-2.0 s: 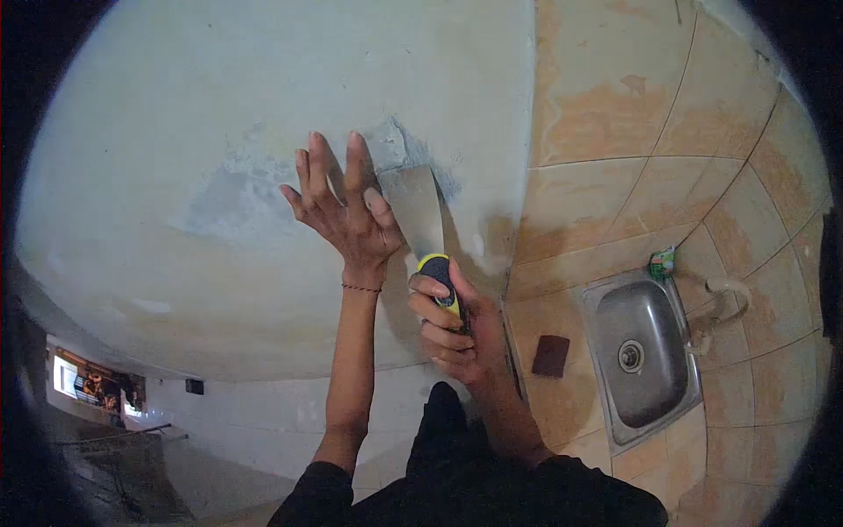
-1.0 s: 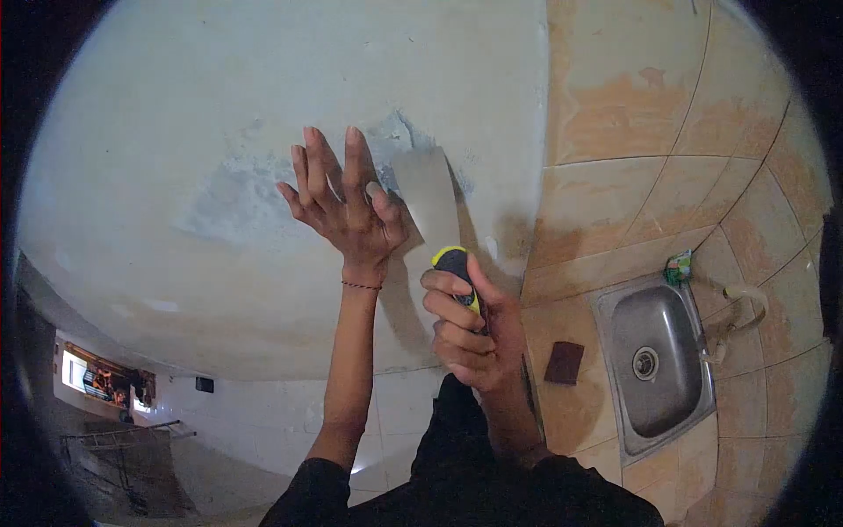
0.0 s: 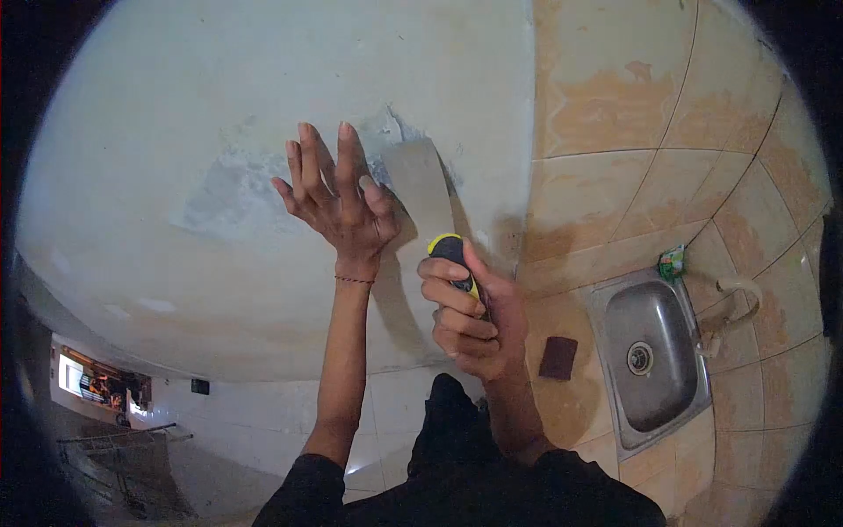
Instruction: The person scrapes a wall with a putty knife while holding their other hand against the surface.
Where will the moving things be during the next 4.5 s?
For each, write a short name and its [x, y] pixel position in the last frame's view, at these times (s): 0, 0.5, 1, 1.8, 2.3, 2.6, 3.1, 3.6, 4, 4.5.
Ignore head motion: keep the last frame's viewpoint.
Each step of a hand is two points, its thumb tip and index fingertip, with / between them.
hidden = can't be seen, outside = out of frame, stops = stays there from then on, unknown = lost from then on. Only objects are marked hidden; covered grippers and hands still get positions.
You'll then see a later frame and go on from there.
putty knife with black and yellow handle: [441, 231] [438, 226] [435, 230] [457, 243] [471, 271] [445, 252] [432, 237] [434, 237] [444, 235] [441, 236]
right hand: [466, 243]/[466, 274] [465, 241]/[461, 271] [464, 245]/[457, 273] [459, 282]/[469, 234] [460, 297]/[476, 243] [482, 266]/[452, 224] [460, 252]/[437, 208] [465, 252]/[448, 252] [477, 248]/[471, 275] [470, 253]/[448, 216]

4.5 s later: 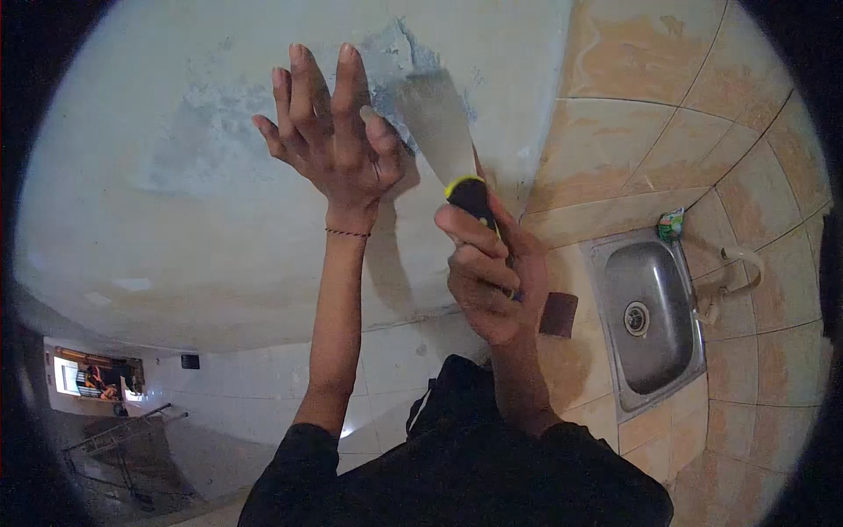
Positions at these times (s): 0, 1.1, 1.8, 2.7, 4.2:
putty knife with black and yellow handle: [461, 175] [457, 170] [464, 171] [458, 216] [460, 168]
left hand: [375, 113]/[354, 50] [370, 111]/[351, 50] [371, 111]/[350, 51] [370, 116]/[350, 52] [365, 136]/[345, 80]
right hand: [494, 196]/[470, 152] [493, 196]/[481, 219] [499, 190]/[499, 228] [501, 229]/[459, 230] [499, 184]/[479, 200]

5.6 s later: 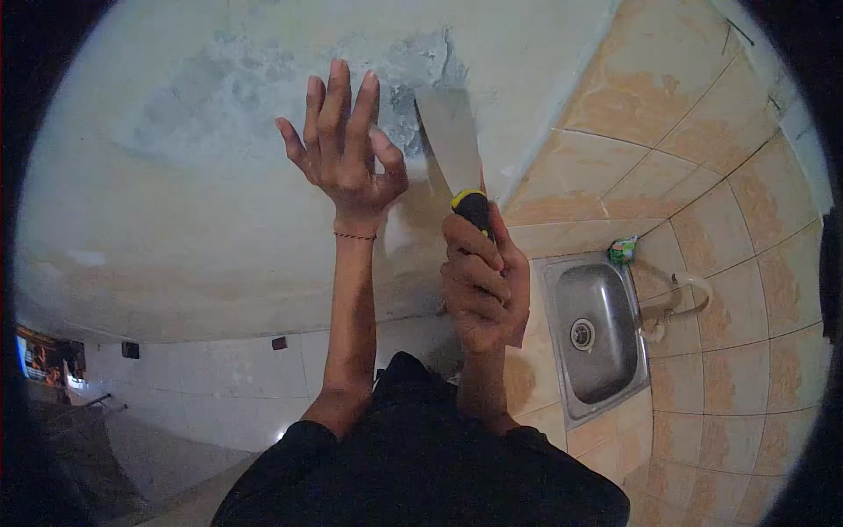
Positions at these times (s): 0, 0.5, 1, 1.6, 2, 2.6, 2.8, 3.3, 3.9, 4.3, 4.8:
putty knife with black and yellow handle: [466, 187] [466, 187] [465, 187] [465, 187] [464, 187] [466, 184] [468, 188] [498, 178] [494, 201] [473, 232] [489, 225]

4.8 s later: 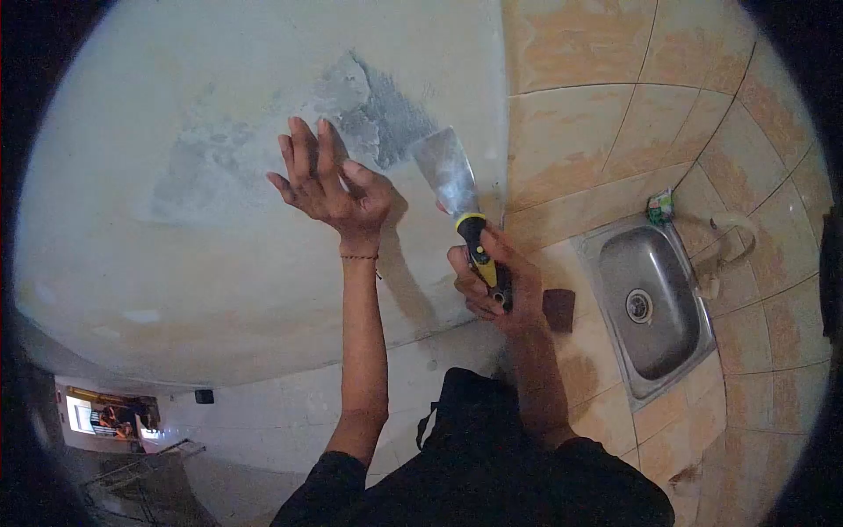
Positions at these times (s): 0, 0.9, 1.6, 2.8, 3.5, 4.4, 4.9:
putty knife with black and yellow handle: [468, 215] [448, 188] [438, 184] [431, 174] [426, 177] [431, 176] [432, 172]
right hand: [492, 233]/[462, 224] [489, 210]/[458, 165] [480, 207]/[441, 169] [478, 208]/[433, 170] [466, 206]/[433, 169] [474, 207]/[436, 172] [478, 210]/[436, 178]

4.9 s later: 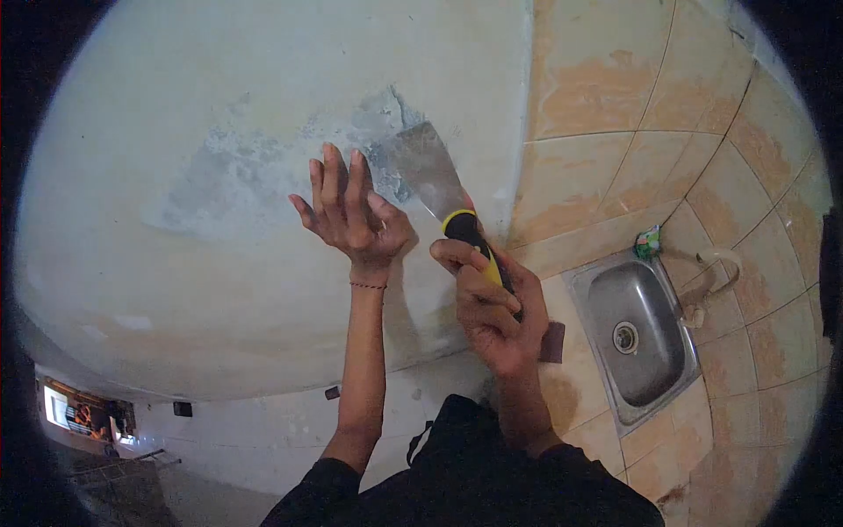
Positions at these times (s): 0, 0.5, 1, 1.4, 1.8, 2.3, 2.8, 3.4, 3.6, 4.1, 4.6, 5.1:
putty knife with black and yellow handle: [457, 209] [455, 208] [454, 229] [472, 249] [456, 212] [459, 253] [463, 224] [454, 213] [458, 215] [458, 213] stops
right hand: [497, 248]/[460, 216] [492, 237]/[472, 220] [499, 259]/[460, 230] [467, 288]/[474, 238] [455, 244]/[442, 198] [458, 273]/[459, 233] [503, 233]/[465, 237] [500, 222]/[477, 244] [498, 227]/[477, 233] [493, 230]/[462, 199] [494, 228]/[467, 190] [496, 221]/[475, 215]

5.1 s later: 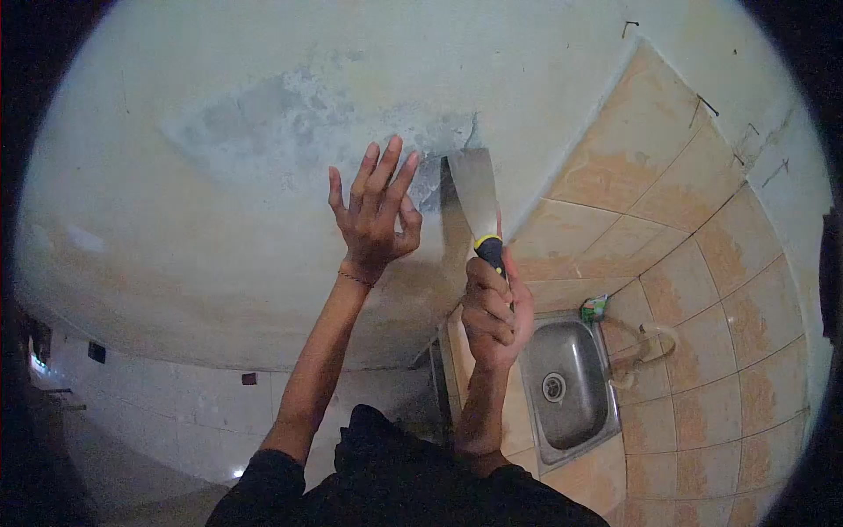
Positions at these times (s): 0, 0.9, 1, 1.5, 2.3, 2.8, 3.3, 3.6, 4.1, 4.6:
right hand: [510, 254]/[504, 245] [503, 261]/[488, 245] [504, 260]/[487, 233] stops

